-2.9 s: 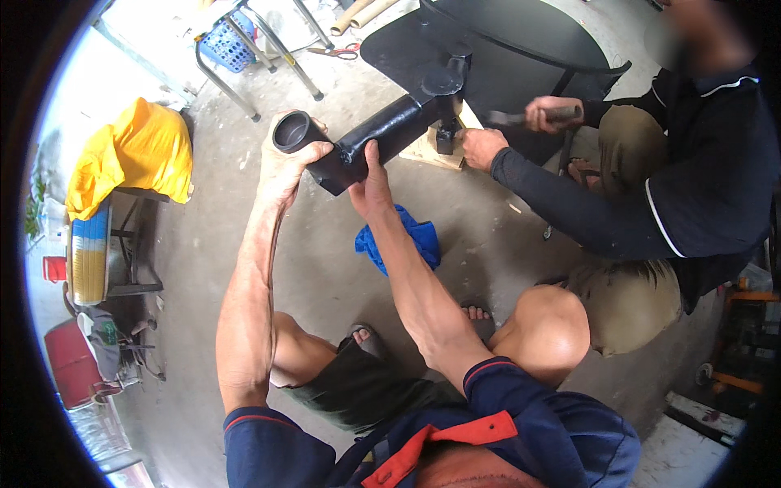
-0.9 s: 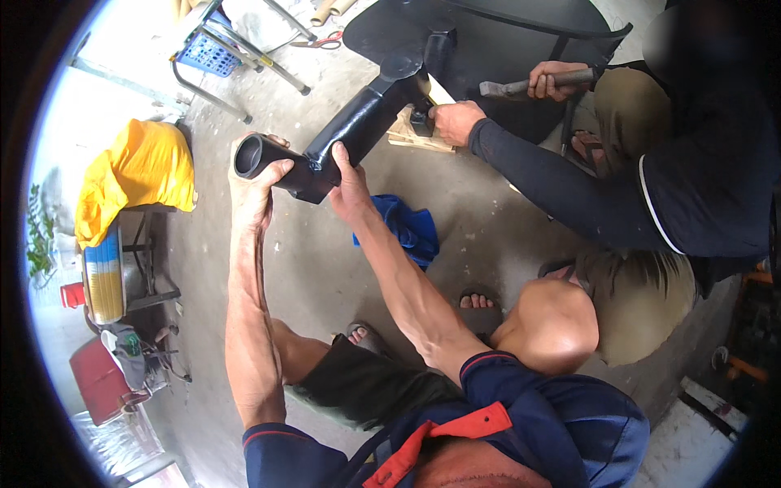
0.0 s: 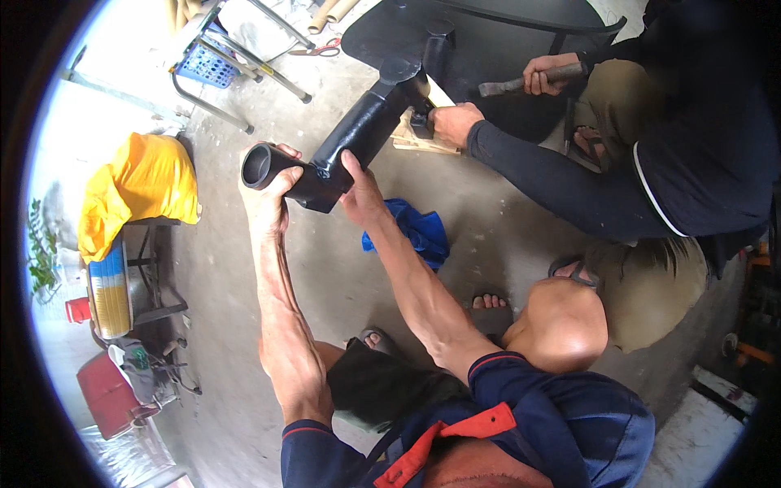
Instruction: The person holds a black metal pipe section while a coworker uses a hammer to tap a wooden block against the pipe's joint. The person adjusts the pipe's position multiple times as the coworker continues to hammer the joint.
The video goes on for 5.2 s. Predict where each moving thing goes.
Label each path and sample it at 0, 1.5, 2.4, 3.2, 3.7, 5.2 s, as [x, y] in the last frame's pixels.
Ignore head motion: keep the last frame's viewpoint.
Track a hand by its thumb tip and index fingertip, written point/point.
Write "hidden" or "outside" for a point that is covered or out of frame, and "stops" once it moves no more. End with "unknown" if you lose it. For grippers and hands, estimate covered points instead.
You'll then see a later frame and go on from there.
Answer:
black metal pipe section: [355, 137] [334, 127] [330, 108] [334, 98] stops
left hand: [298, 175]/[274, 146] [277, 125]/[264, 119] [286, 90]/[271, 80] [291, 78]/[278, 62] [287, 79]/[274, 68] [290, 74]/[280, 62]
right hand: [347, 152]/[335, 150] [330, 129]/[332, 119] [346, 106]/[340, 96] [342, 96]/[341, 86] [341, 95]/[337, 90] [341, 92]/[336, 84]

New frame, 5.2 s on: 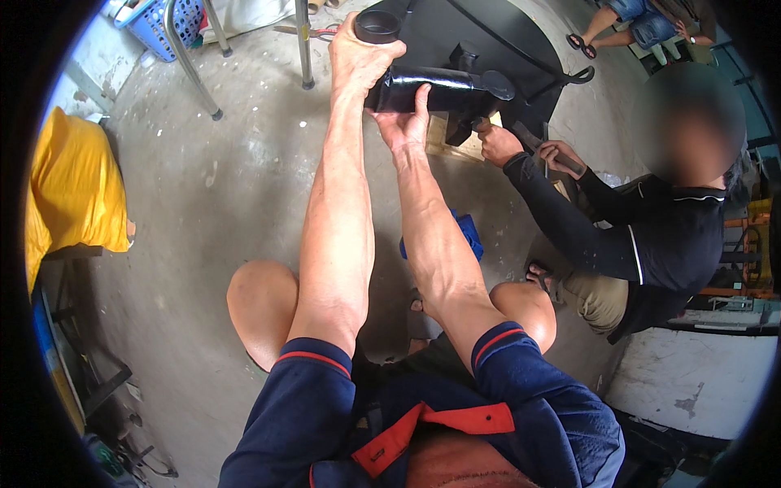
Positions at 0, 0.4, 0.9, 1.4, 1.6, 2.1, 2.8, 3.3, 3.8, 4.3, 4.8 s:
black metal pipe section: [421, 88] [419, 89] [422, 89] [419, 84] [419, 84] [418, 84] [419, 83] [416, 84] [414, 81] [406, 80] [407, 80]
left hand: [401, 44]/[381, 25] [401, 42]/[381, 22] [400, 43]/[380, 23] [397, 39]/[379, 16] [397, 39]/[377, 16] [397, 38]/[376, 16] [397, 38]/[374, 11] [390, 37]/[371, 18] [393, 35]/[377, 13] [377, 31]/[361, 16] [380, 46]/[363, 33]
right hand: [431, 84]/[400, 72] [431, 84]/[400, 71] [433, 83]/[402, 71] [429, 79]/[401, 66] [431, 80]/[401, 65] [430, 80]/[400, 67] [429, 80]/[399, 67] [422, 80]/[394, 69] [421, 79]/[397, 69] [407, 80]/[394, 72] [405, 81]/[397, 74]

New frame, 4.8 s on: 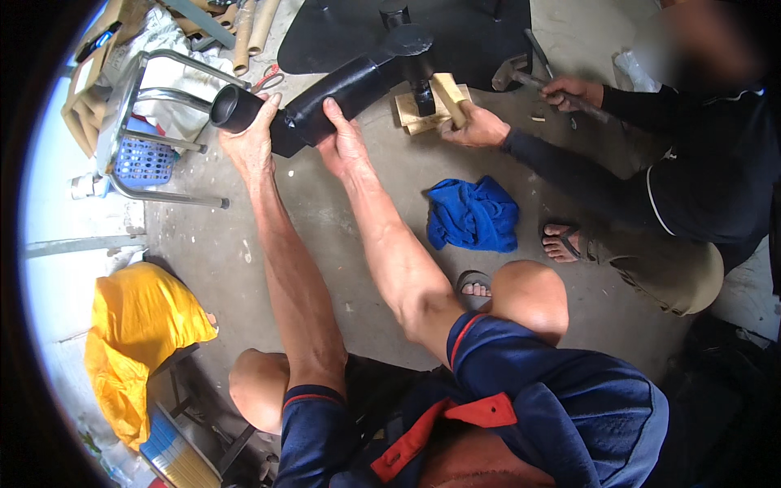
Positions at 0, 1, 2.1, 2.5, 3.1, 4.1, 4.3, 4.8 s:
black metal pipe section: [330, 99] [336, 90] [345, 86] [377, 79] [383, 79] [388, 73] [396, 69] [400, 68]
left hand: [277, 97]/[257, 97] [292, 72]/[275, 66] [299, 67]/[280, 64] [332, 62]/[308, 63] [345, 67]/[321, 57] [353, 66]/[325, 56] [354, 65]/[327, 56] [358, 67]/[334, 65]
right hand: [328, 101]/[324, 95] [348, 84]/[337, 80] [355, 84]/[340, 77] [399, 77]/[379, 69] [405, 81]/[389, 69] [410, 78]/[388, 67] [418, 78]/[389, 67] [421, 79]/[396, 71]

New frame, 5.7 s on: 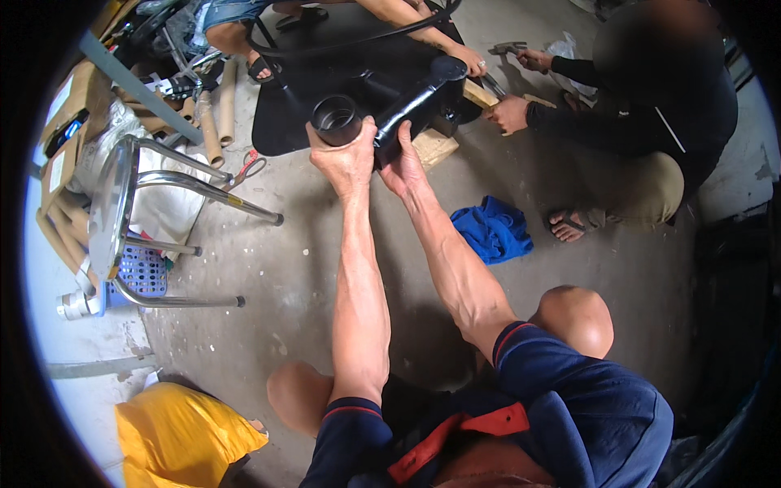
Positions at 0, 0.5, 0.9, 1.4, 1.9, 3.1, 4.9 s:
right hand: [408, 120]/[380, 120] [404, 122]/[377, 121] [404, 122]/[378, 122] [404, 122]/[376, 122] [398, 128]/[369, 129] [383, 126]/[372, 128] [386, 129]/[362, 133]

